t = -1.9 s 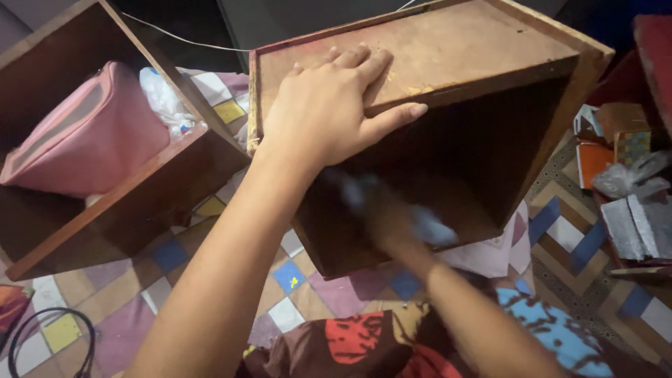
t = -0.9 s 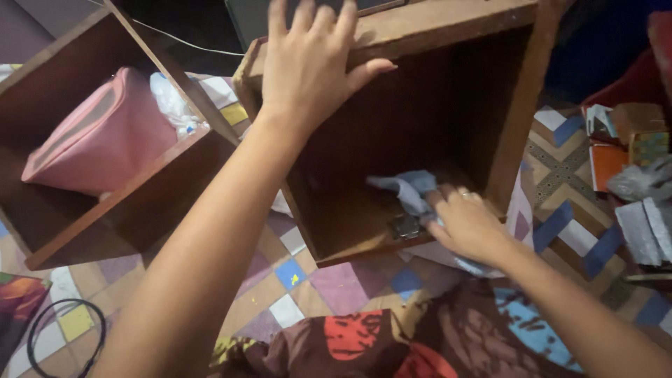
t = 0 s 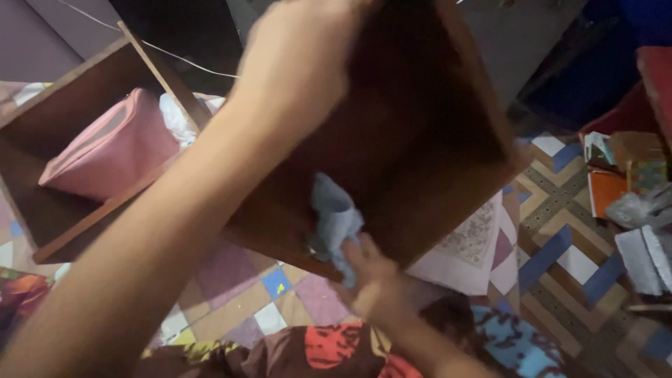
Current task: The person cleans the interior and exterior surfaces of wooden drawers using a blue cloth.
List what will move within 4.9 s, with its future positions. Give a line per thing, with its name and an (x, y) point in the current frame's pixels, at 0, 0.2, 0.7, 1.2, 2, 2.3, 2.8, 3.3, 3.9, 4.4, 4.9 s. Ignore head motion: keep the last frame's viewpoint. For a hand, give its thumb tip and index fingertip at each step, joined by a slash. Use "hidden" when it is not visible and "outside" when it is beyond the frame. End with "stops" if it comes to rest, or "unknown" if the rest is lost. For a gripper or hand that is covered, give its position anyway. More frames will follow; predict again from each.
empty wooden drawer: (373, 142) (358, 154) (346, 151) (361, 166) (353, 162) (341, 169) (334, 160) (353, 163) (349, 160) (338, 165) (341, 160)
blue cloth: (336, 220) (314, 222) (308, 230) (361, 221) (327, 227) (395, 186) (327, 210) (323, 219) (344, 198) (363, 212) (319, 218)
left hand: (324, 50)/(365, 10) (405, 79)/(408, 76) (273, 116)/(297, 74) (355, 158)/(370, 105) (296, 113)/(323, 89) (265, 132)/(298, 99) (251, 152)/(280, 99) (284, 148)/(322, 98) (273, 146)/(311, 97) (270, 148)/(305, 98) (264, 150)/(302, 97)
right hand: (333, 282)/(343, 246) (288, 263)/(310, 237) (299, 273)/(312, 239) (366, 248)/(359, 231) (325, 242)/(323, 233) (402, 207)/(405, 202) (342, 228)/(332, 218) (325, 240)/(317, 232) (339, 222)/(341, 216) (397, 242)/(380, 224) (320, 245)/(326, 244)

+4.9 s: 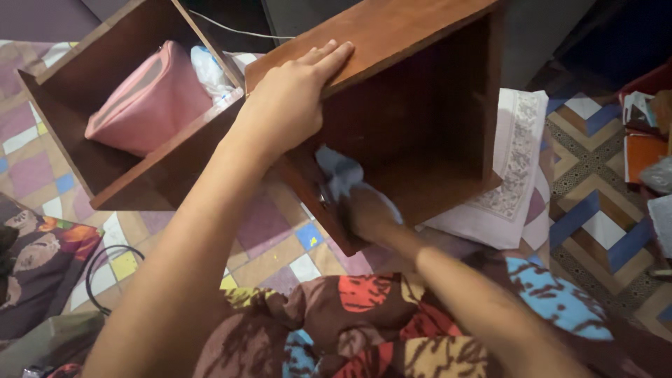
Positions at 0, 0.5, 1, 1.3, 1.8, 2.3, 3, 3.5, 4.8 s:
blue cloth: (346, 181) (392, 150) (389, 171) (370, 160) (414, 146) (367, 203) (367, 199) (352, 184) (396, 150)
right hand: (347, 207)/(353, 207) (372, 180)/(375, 172) (418, 195)/(403, 180) (354, 193)/(355, 185) (418, 177)/(411, 157) (386, 234)/(367, 217) (390, 232)/(372, 221) (358, 211)/(356, 197) (382, 193)/(383, 179)

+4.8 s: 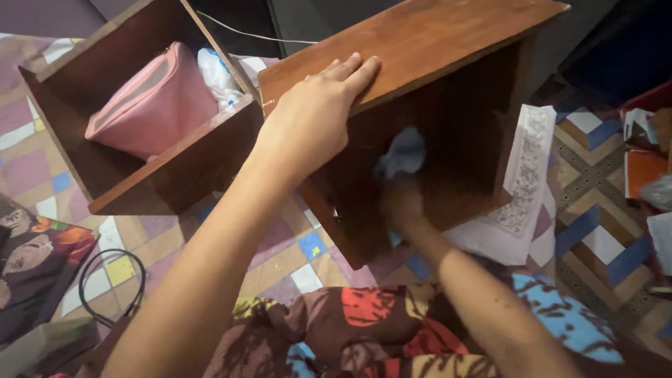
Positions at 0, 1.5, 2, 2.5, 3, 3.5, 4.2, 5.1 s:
empty wooden drawer: (397, 124) (419, 114) (430, 117) (409, 120) (418, 124) (426, 123) (423, 126) (420, 124)
blue cloth: (402, 160) (396, 190) (372, 226) (371, 223) (409, 169) (449, 153) (452, 152) (372, 196)
left hand: (330, 113)/(371, 58) (376, 14)/outside (582, 55)/(653, 7) (364, 95)/(411, 34) (376, 111)/(436, 46) (379, 113)/(440, 47) (379, 124)/(437, 59) (350, 110)/(415, 42)
right hand: (386, 202)/(387, 189) (415, 237)/(399, 212) (357, 212)/(361, 194) (373, 242)/(373, 234) (392, 195)/(395, 182) (440, 170)/(445, 156) (440, 160)/(439, 147) (364, 205)/(360, 197)

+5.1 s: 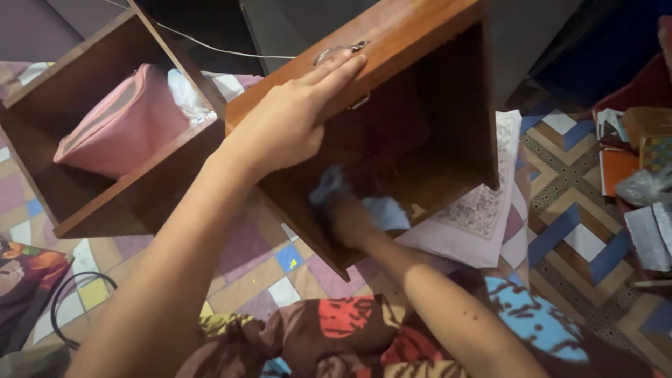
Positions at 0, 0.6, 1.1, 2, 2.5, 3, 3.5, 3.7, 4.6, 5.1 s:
empty wooden drawer: (373, 131) (370, 132) (371, 131) (365, 133) (365, 133) (366, 130) (366, 132) (364, 133) (367, 144) (395, 152)
blue cloth: (352, 202) (399, 171) (409, 153) (398, 166) (407, 152) (346, 194) (345, 210) (383, 176) (387, 193) (433, 204)
left hand: (306, 120)/(360, 54) (307, 127)/(355, 65) (306, 129)/(352, 63) (302, 127)/(347, 63) (304, 127)/(346, 65) (306, 122)/(346, 56) (307, 126)/(347, 56) (305, 126)/(345, 61) (309, 138)/(349, 76) (290, 135)/(314, 58)
right hand: (344, 211)/(341, 203) (383, 180)/(383, 164) (420, 167)/(419, 162) (400, 186)/(402, 177) (420, 169)/(410, 152) (361, 202)/(349, 201) (354, 241)/(339, 226) (404, 192)/(389, 177) (384, 232)/(387, 199) (455, 224)/(437, 211)

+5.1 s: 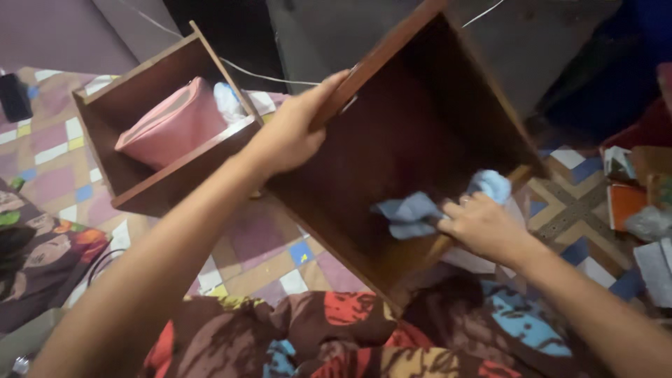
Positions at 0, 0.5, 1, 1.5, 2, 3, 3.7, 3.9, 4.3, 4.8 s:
empty wooden drawer: (399, 158) (399, 185) (395, 195) (388, 198) (389, 194) (393, 199) (388, 195) (391, 196) (394, 194) (407, 206)
blue cloth: (430, 210) (458, 181) (417, 141) (321, 103) (398, 107) (376, 108) (470, 110) (479, 146) (455, 161) (462, 261)
left hand: (316, 133)/(342, 76) (320, 179)/(314, 145) (321, 203)/(301, 168) (315, 188)/(314, 144) (318, 188)/(305, 151) (315, 194)/(305, 153) (324, 183)/(306, 153) (327, 184)/(308, 153) (329, 182)/(309, 152) (335, 188)/(323, 154)
right hand: (449, 229)/(434, 217) (467, 201)/(457, 197) (448, 166)/(436, 147) (335, 119)/(331, 103) (401, 103)/(416, 105) (392, 119)/(381, 104) (488, 133)/(491, 103) (478, 198)/(484, 173) (461, 149)/(468, 132) (471, 270)/(464, 251)

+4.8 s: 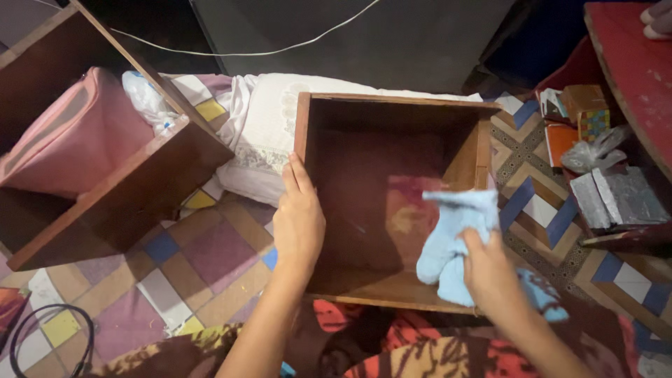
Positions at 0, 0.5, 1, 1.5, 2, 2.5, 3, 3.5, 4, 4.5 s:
empty wooden drawer: (397, 200) (387, 187) (385, 187) (360, 165) (368, 168) (352, 171) (355, 173) (353, 175) (344, 177) (343, 176)
blue cloth: (460, 244) (439, 121) (453, 228) (414, 130) (385, 155) (207, 95) (221, 143) (247, 188) (230, 157) (224, 107)
left hand: (310, 191)/(288, 155) (311, 185)/(276, 155) (309, 186)/(274, 158) (288, 187)/(246, 167) (297, 223)/(262, 189) (284, 235)/(244, 195) (285, 233)/(247, 195) (286, 223)/(231, 205) (281, 238)/(218, 205) (280, 230)/(227, 201)
right hand: (470, 251)/(459, 233) (453, 108)/(445, 93) (467, 240)/(453, 222) (431, 133)/(415, 113) (409, 205)/(375, 175) (222, 110)/(227, 104) (240, 155)/(250, 154) (267, 219)/(264, 211) (247, 187)/(252, 181) (229, 125)/(228, 106)

